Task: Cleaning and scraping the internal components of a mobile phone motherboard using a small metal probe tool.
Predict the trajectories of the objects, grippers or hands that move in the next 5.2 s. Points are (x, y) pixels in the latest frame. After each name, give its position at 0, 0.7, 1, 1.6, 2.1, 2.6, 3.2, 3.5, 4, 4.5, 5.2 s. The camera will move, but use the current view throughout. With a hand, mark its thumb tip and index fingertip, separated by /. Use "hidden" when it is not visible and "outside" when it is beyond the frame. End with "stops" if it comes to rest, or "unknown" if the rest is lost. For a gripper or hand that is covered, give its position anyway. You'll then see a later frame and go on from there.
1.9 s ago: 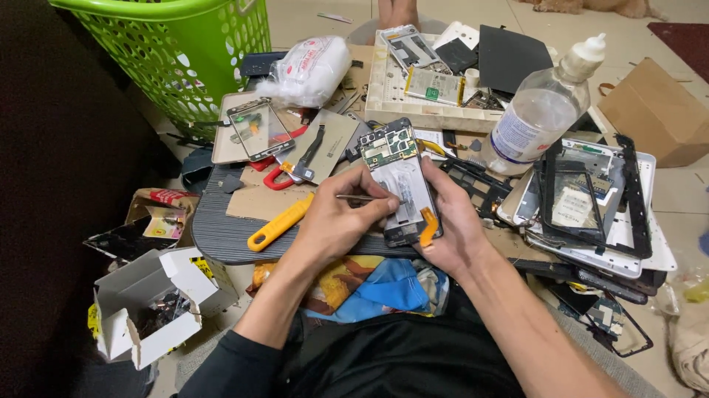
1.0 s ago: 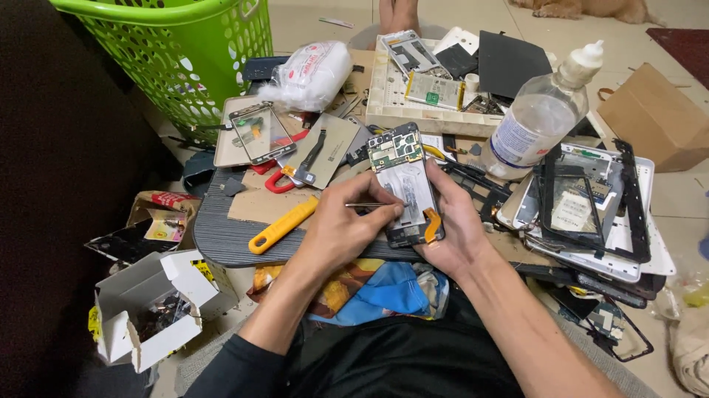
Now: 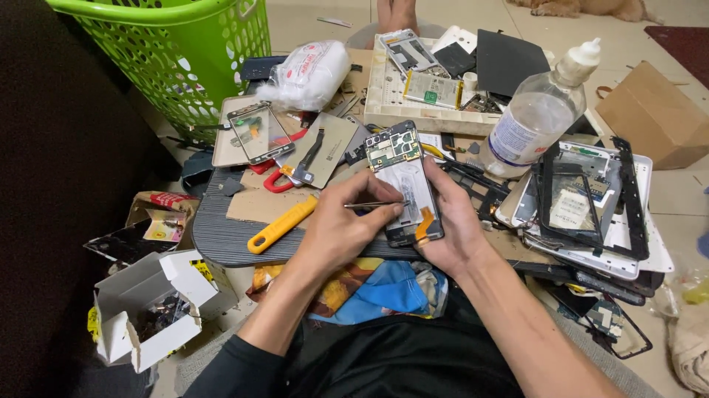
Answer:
thin metal probe tool: (372, 203) (369, 200) (372, 201) (371, 202) (368, 202) (373, 206) (371, 203) (369, 204) (365, 201) (377, 216) (382, 217)

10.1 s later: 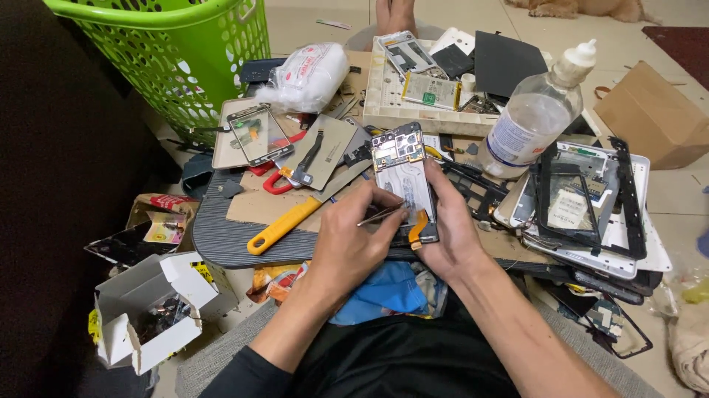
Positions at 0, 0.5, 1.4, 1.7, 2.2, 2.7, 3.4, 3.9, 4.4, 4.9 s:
opened phone with exposed motherboard and orange flex cable: (404, 184) (405, 186) (404, 182) (405, 183) (404, 184) (403, 184) (438, 171) (437, 170) (437, 159) (417, 174)
thin metal probe tool: (381, 213) (385, 218) (385, 214) (376, 206) (386, 213) (379, 210) (369, 184) (367, 171) (392, 200) (392, 200)
left hand: (407, 212)/(397, 206) (407, 209)/(399, 209) (406, 209)/(399, 206) (400, 200)/(391, 200) (404, 205)/(398, 207) (406, 210)/(397, 203) (378, 182)/(382, 169) (365, 178)/(363, 172) (354, 180)/(373, 165) (400, 176)/(393, 175)
right hand: (432, 158)/(401, 160) (431, 164)/(404, 161) (430, 161)/(405, 156) (433, 155)/(403, 156) (428, 159)/(401, 157) (431, 159)/(409, 159) (431, 165)/(435, 149) (439, 166)/(443, 150) (439, 161)/(433, 154) (417, 172)/(413, 160)

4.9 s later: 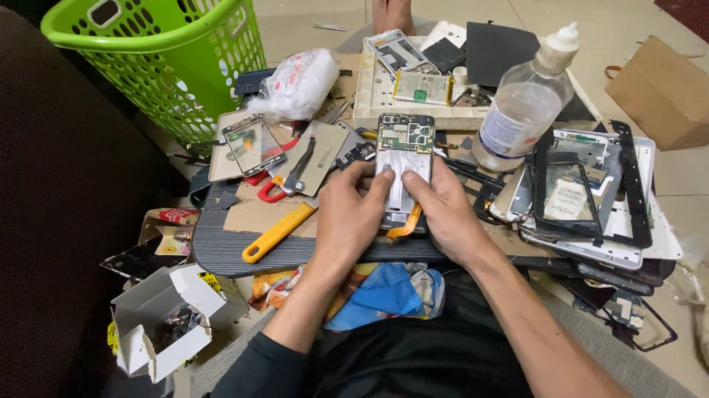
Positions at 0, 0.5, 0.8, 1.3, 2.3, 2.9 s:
opened phone with exposed motherboard and orange flex cable: (404, 174) (402, 155) (402, 154) (397, 158) (420, 152) (433, 160)
left hand: (387, 177)/(382, 176) (391, 172)/(379, 162) (397, 178)/(381, 163) (391, 180)/(380, 170) (370, 202)/(361, 191) (389, 206)/(379, 199)
right hand: (402, 172)/(399, 159) (408, 175)/(411, 152) (415, 170)/(412, 160) (404, 172)/(404, 165) (436, 164)/(431, 138) (464, 143)/(423, 140)

